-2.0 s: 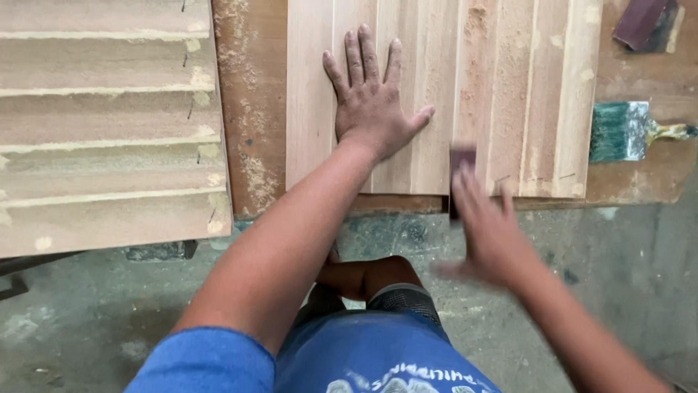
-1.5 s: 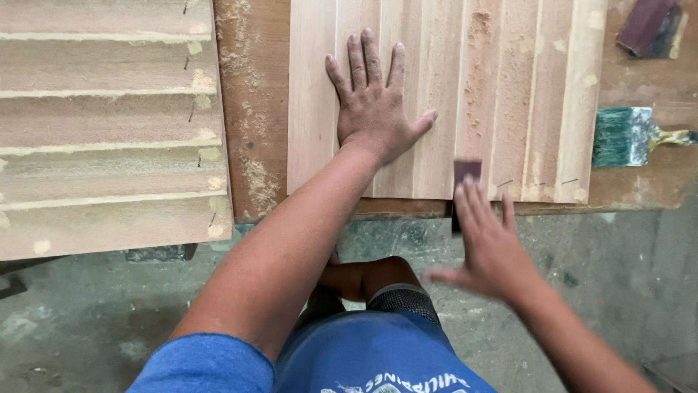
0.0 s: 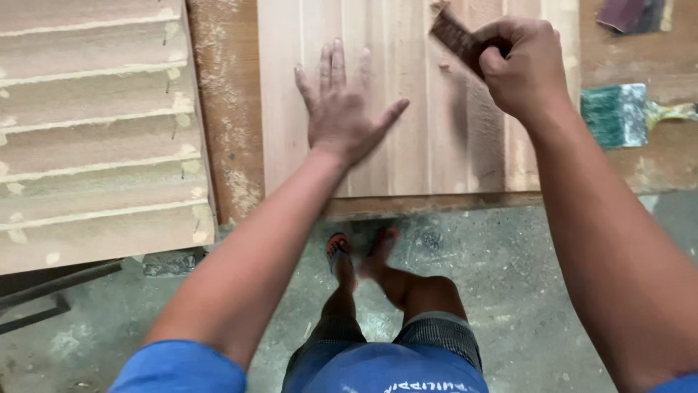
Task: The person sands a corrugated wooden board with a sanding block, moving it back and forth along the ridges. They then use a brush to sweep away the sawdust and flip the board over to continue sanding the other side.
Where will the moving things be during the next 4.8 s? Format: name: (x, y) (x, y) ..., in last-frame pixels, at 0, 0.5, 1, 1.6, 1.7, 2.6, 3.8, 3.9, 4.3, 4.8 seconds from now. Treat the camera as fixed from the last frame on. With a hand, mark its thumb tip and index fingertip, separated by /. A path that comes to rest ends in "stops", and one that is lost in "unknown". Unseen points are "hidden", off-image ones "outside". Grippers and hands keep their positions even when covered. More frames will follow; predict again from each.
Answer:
folded maroon sandpaper block: (467, 46) (448, 121) (447, 201) (440, 175) (455, 186) (451, 152) (477, 187) (463, 178) (467, 180) (465, 101)
left hand: (413, 99)/(368, 47) (447, 143)/(457, 126) (459, 238)/(461, 176) (442, 203)/(452, 152) (440, 223)/(472, 163) (499, 218)/(461, 126) (528, 247)/(492, 166) (526, 236)/(463, 151) (525, 242)/(467, 157) (528, 126)/(477, 72)
right hand: (495, 54)/(469, 42) (468, 105)/(442, 107) (480, 67)/(488, 37) (473, 70)/(489, 36) (474, 65)/(485, 38) (469, 64)/(484, 41) (473, 63)/(484, 35) (472, 63)/(482, 36) (472, 65)/(486, 38) (467, 65)/(481, 33)

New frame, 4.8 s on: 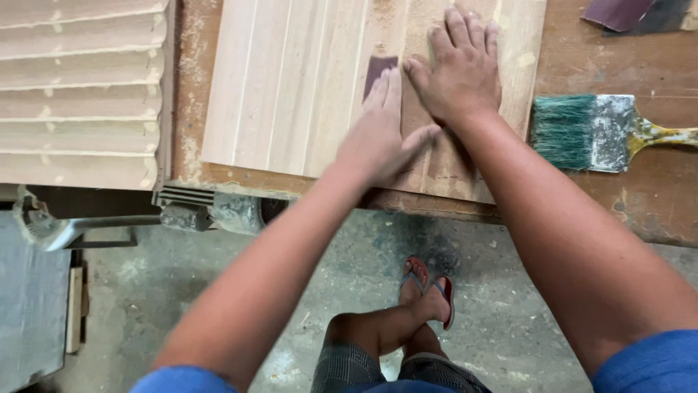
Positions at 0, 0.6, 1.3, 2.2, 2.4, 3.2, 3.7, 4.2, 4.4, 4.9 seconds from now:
folded maroon sandpaper block: (380, 94) (372, 158) (373, 94) (373, 139) (365, 174) (375, 158) (377, 124) (380, 121) (368, 160) (377, 125)
left hand: (445, 126)/(400, 67) (443, 221)/(394, 141) (421, 135)/(380, 65) (427, 201)/(380, 112) (424, 238)/(372, 145) (429, 221)/(381, 127) (429, 186)/(381, 99) (435, 187)/(384, 89) (432, 229)/(371, 129) (432, 190)/(388, 91)
right hand: (405, 61)/(431, 30) (408, 61)/(433, 29) (408, 59)/(431, 27) (408, 60)/(431, 32) (405, 60)/(432, 31) (410, 60)/(433, 29) (411, 59)/(435, 27) (419, 57)/(434, 31) (415, 54)/(432, 30) (424, 56)/(435, 34)

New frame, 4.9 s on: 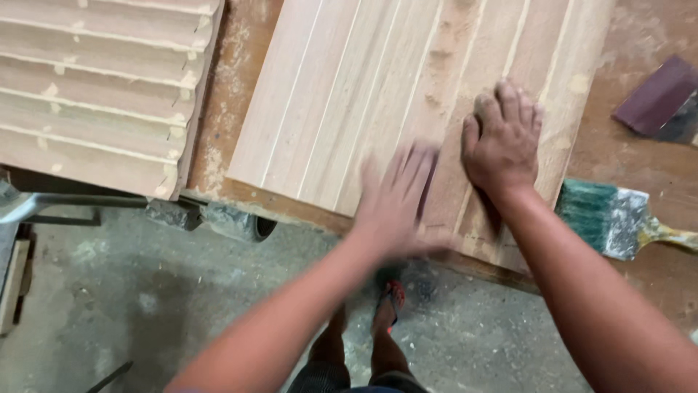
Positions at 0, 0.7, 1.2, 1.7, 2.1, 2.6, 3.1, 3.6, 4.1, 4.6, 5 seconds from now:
folded maroon sandpaper block: (419, 182) (407, 224) (349, 290) (423, 309) (390, 235) (398, 238) (401, 229) (406, 196) (401, 218) (397, 195) (407, 110)
left hand: (463, 256)/(435, 153) (423, 278)/(420, 202) (322, 283)/(347, 293) (314, 304)/(354, 299) (401, 120)/(402, 66) (401, 117)/(397, 63) (399, 108)/(395, 56) (399, 107)/(396, 52) (399, 112)/(395, 59) (389, 95)/(397, 57) (387, 100)/(400, 69)
right hand: (467, 120)/(481, 101) (473, 120)/(485, 105) (329, 308)/(344, 279) (393, 314)/(435, 290) (367, 256)/(391, 217) (376, 265)/(400, 221) (375, 256)/(399, 211) (380, 223)/(409, 180) (341, 237)/(397, 208) (333, 245)/(390, 180) (338, 145)/(409, 94)

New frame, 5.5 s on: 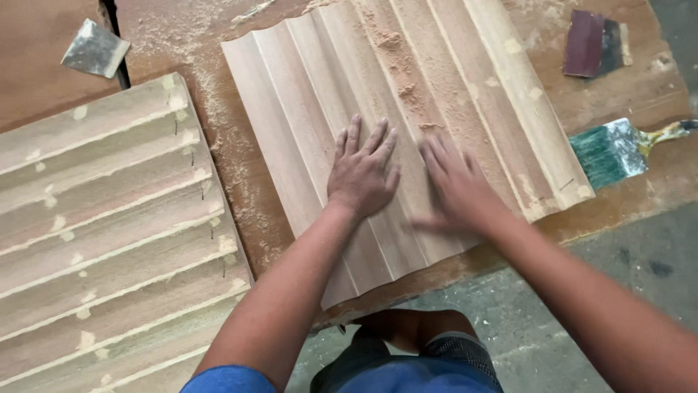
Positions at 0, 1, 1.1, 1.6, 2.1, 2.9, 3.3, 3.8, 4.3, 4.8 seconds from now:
folded maroon sandpaper block: (438, 166) (448, 195) (463, 229) (464, 222) (464, 219) (434, 128) (450, 173) (421, 128) (500, 123) (545, 176)
left hand: (399, 168)/(394, 134) (389, 165)/(390, 135) (391, 167)/(390, 136) (389, 167)/(390, 136) (392, 164)/(390, 135) (390, 167)/(386, 136) (391, 164)/(386, 135) (391, 162)/(383, 131) (465, 220)/(436, 184) (529, 302)/(477, 241)
right hand: (402, 233)/(416, 148) (410, 258)/(434, 189) (419, 298)/(449, 228) (412, 304)/(449, 224) (406, 293)/(449, 217) (368, 183)/(413, 120) (386, 245)/(426, 167) (418, 138)/(426, 136) (515, 142)/(495, 137) (586, 155)/(569, 165)

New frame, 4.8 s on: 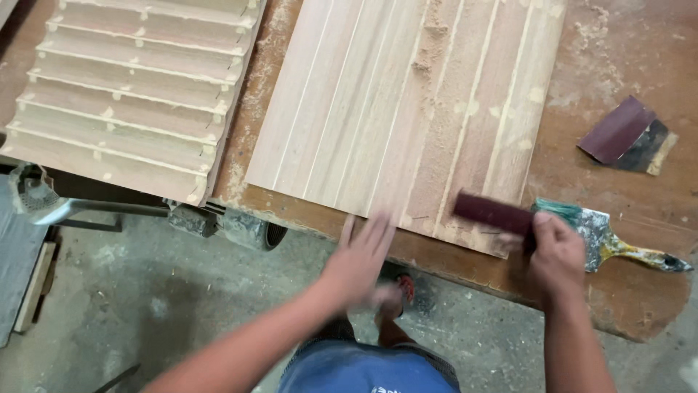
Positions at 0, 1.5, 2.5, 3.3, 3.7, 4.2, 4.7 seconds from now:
folded maroon sandpaper block: (495, 214) (387, 216) (392, 220) (388, 238) (390, 228) (405, 175) (405, 173)
left hand: (403, 296)/(396, 223) (388, 251)/(397, 193) (394, 248)/(398, 195) (426, 277)/(394, 211) (432, 283)/(398, 204) (448, 222)/(410, 149) (459, 209)/(419, 145)
right hand: (539, 213)/(523, 217) (434, 144)/(468, 114) stops

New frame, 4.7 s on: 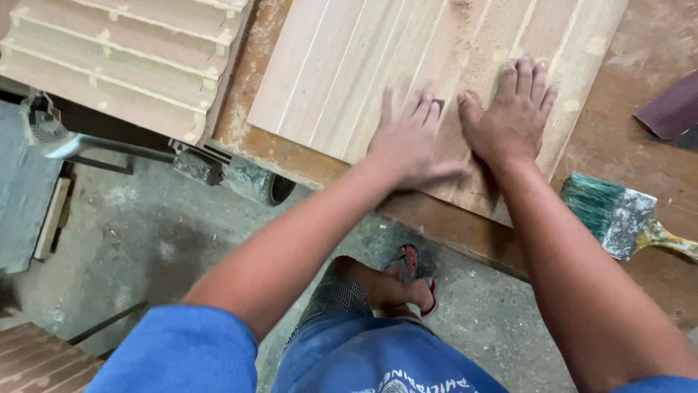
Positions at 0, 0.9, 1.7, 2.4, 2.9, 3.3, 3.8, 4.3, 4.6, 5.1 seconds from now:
folded maroon sandpaper block: (424, 129) (407, 174) (409, 158) (401, 183) (403, 182) (441, 84) (441, 86) (404, 160) (400, 165) (436, 92)
left hand: (480, 174)/(444, 98) (463, 229)/(427, 156) (453, 219)/(419, 133) (436, 247)/(410, 163) (440, 244)/(411, 163) (457, 61)/(467, 31) (388, 21)/outside (385, 29)/outside stops
right hand: (463, 95)/(507, 65) (462, 92)/(507, 62) (462, 93)/(505, 60) (462, 92)/(507, 61) (465, 92)/(511, 58) (472, 92)/(502, 65) (447, 80)/(476, 48) (411, 152)/(453, 126) (401, 164)/(445, 141) (436, 77)/(488, 60)

